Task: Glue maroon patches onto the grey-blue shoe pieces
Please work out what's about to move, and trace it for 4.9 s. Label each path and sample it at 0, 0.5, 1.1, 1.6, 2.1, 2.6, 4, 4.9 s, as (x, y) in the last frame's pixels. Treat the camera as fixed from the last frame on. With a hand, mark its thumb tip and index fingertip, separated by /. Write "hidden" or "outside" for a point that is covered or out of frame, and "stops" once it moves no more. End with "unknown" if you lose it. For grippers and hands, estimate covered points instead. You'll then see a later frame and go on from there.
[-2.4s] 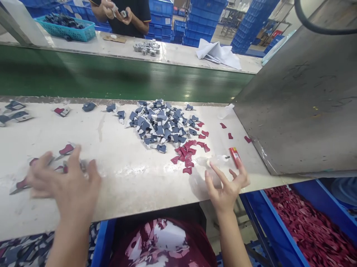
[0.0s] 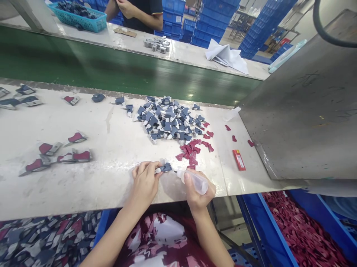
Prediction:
grey-blue shoe piece: (165, 168) (164, 168) (164, 169) (165, 168) (165, 169) (163, 169) (167, 171) (168, 178)
maroon patch: (191, 168) (191, 168) (191, 168) (191, 168) (191, 168) (190, 168) (167, 173) (170, 180)
clear plastic glue bottle: (195, 181) (183, 180) (187, 180) (200, 178) (219, 161) stops
left hand: (159, 171)/(162, 167) (158, 172)/(162, 167) (158, 172)/(162, 167) (159, 172)/(162, 167) (162, 173)/(161, 170) (160, 172)/(160, 169) (165, 176)/(162, 171) (166, 181)/(165, 176)
right hand: (187, 175)/(188, 172) (174, 174)/(176, 170) (177, 175)/(178, 172) (191, 172)/(194, 168) (212, 163)/(231, 165) (192, 173)/(194, 168) (172, 173)/(173, 171) (171, 180)/(171, 168)

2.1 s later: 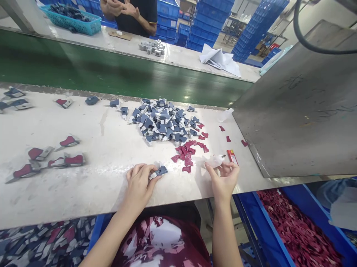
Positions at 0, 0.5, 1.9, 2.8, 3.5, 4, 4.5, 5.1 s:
grey-blue shoe piece: (160, 171) (158, 170) (162, 172) (163, 179) (165, 175) (163, 172) (161, 177) (163, 190)
maroon patch: (186, 169) (186, 170) (162, 175) (165, 181) hidden hidden (163, 175) (161, 187)
left hand: (158, 175)/(157, 172) (155, 174)/(155, 171) (160, 178)/(158, 173) (161, 183)/(160, 178) (160, 181)/(163, 177) (156, 180)/(159, 173) (158, 180)/(160, 174) (162, 189)/(165, 184)
right hand: (207, 164)/(225, 165) (187, 175)/(189, 169) (167, 175)/(168, 173) (166, 182)/(166, 170) (166, 180)/(163, 169) (162, 175)/(157, 169) (158, 184)/(168, 161) (162, 192)/(163, 188)

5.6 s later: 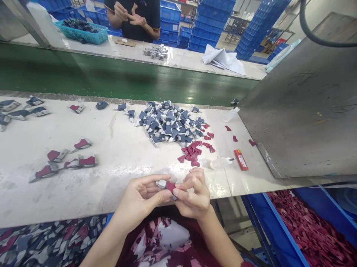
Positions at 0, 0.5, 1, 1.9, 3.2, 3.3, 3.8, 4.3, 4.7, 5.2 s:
grey-blue shoe piece: (169, 188) (127, 172) (67, 162) stops
maroon patch: (170, 186) (130, 172) (65, 162) stops
clear plastic glue bottle: (220, 163) (220, 163) (220, 163) (210, 186) (190, 175) (191, 176) (185, 180) (182, 179) (184, 180) (195, 178)
grey-blue shoe piece: hidden hidden hidden (157, 164) (164, 169) stops
left hand: (174, 190)/(172, 179) (131, 172)/(127, 163) (150, 145)/(142, 137) (155, 167)/(155, 163) (161, 171)/(162, 169) stops
right hand: (175, 191)/(173, 198) (180, 186)/(177, 186) (206, 168)/(212, 161) (201, 183)/(205, 171) (183, 170)/(183, 167) (184, 171)/(184, 168) (179, 175)/(181, 171) (175, 174)/(176, 169) (178, 175)/(177, 172) (190, 172)/(188, 171)

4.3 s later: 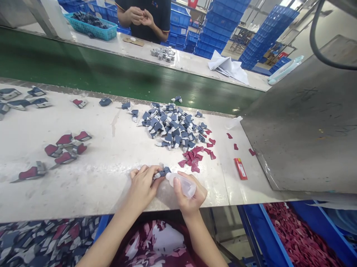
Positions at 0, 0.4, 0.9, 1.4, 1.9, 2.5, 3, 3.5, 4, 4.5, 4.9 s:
clear plastic glue bottle: (183, 185) (185, 185) (195, 184) (230, 167) stops
grey-blue shoe piece: (162, 173) (163, 173) (164, 173) (164, 173) (164, 173) (165, 173) (171, 170) (172, 175) (174, 177) (174, 179) (175, 180)
maroon patch: hidden hidden hidden hidden hidden hidden (172, 174) (173, 178) (178, 181) (179, 183) (178, 184)
grey-blue shoe piece: (177, 99) (177, 99) (177, 99) (177, 99) (150, 91) hidden hidden hidden hidden hidden hidden
left hand: (160, 176)/(162, 172) (160, 176)/(162, 172) (161, 176)/(162, 172) (160, 135)/(152, 128) (153, 92)/(151, 93) (163, 174)/(161, 164) (168, 176)/(169, 170) (173, 184)/(171, 174) (173, 184)/(168, 171) (175, 186)/(170, 171) (174, 188)/(171, 173)
right hand: (176, 178)/(178, 174) (179, 180)/(178, 177) (191, 178)/(189, 177) (226, 166)/(243, 168) (216, 173)/(226, 168) (205, 158)/(199, 156) (179, 172)/(177, 171) (180, 176)/(178, 178) (184, 178)/(183, 169) (184, 181)/(176, 176) (182, 184)/(178, 177)

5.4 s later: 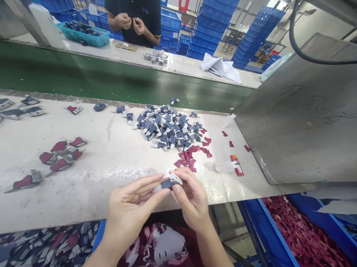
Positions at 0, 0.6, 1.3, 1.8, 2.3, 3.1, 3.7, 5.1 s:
clear plastic glue bottle: (225, 167) (225, 167) (225, 167) (225, 167) (225, 167) (225, 167) (225, 167) (185, 179)
grey-blue shoe piece: (169, 182) (166, 182) (160, 183) (153, 185) (145, 179) (148, 175) (98, 167) (98, 167)
maroon patch: (172, 184) (171, 184) (162, 182) (150, 183) (141, 177) (112, 170) (95, 166) (95, 166)
grey-blue shoe piece: (175, 100) (175, 100) (175, 100) (175, 100) (175, 100) (122, 90) hidden (78, 167)
left hand: (169, 189)/(164, 177) (164, 187)/(160, 175) (159, 186)/(161, 181) (154, 186)/(158, 181) (130, 168)/(137, 158) (124, 94)/(122, 90) (147, 125)/(147, 127) (161, 175)/(162, 172)
right hand: (175, 186)/(170, 175) (168, 186)/(165, 172) (160, 190)/(160, 176) (155, 187)/(151, 182) (146, 179)/(145, 176) (148, 178)/(144, 170) (194, 174)/(196, 169) (182, 176)/(183, 171)

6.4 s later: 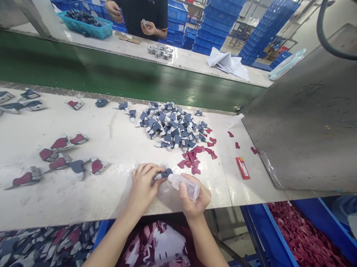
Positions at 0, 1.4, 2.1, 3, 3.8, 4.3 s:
clear plastic glue bottle: (186, 186) (227, 165) stops
left hand: (163, 176)/(166, 173) (166, 176)/(165, 172) (161, 179)/(158, 171) (166, 184)/(165, 171) (167, 185)/(166, 175) (166, 184)/(166, 176)
right hand: (182, 183)/(182, 176) (219, 166)/(235, 168) (196, 170)/(191, 164) (174, 179)/(174, 180) (174, 181)/(170, 174) (173, 184)/(170, 176)

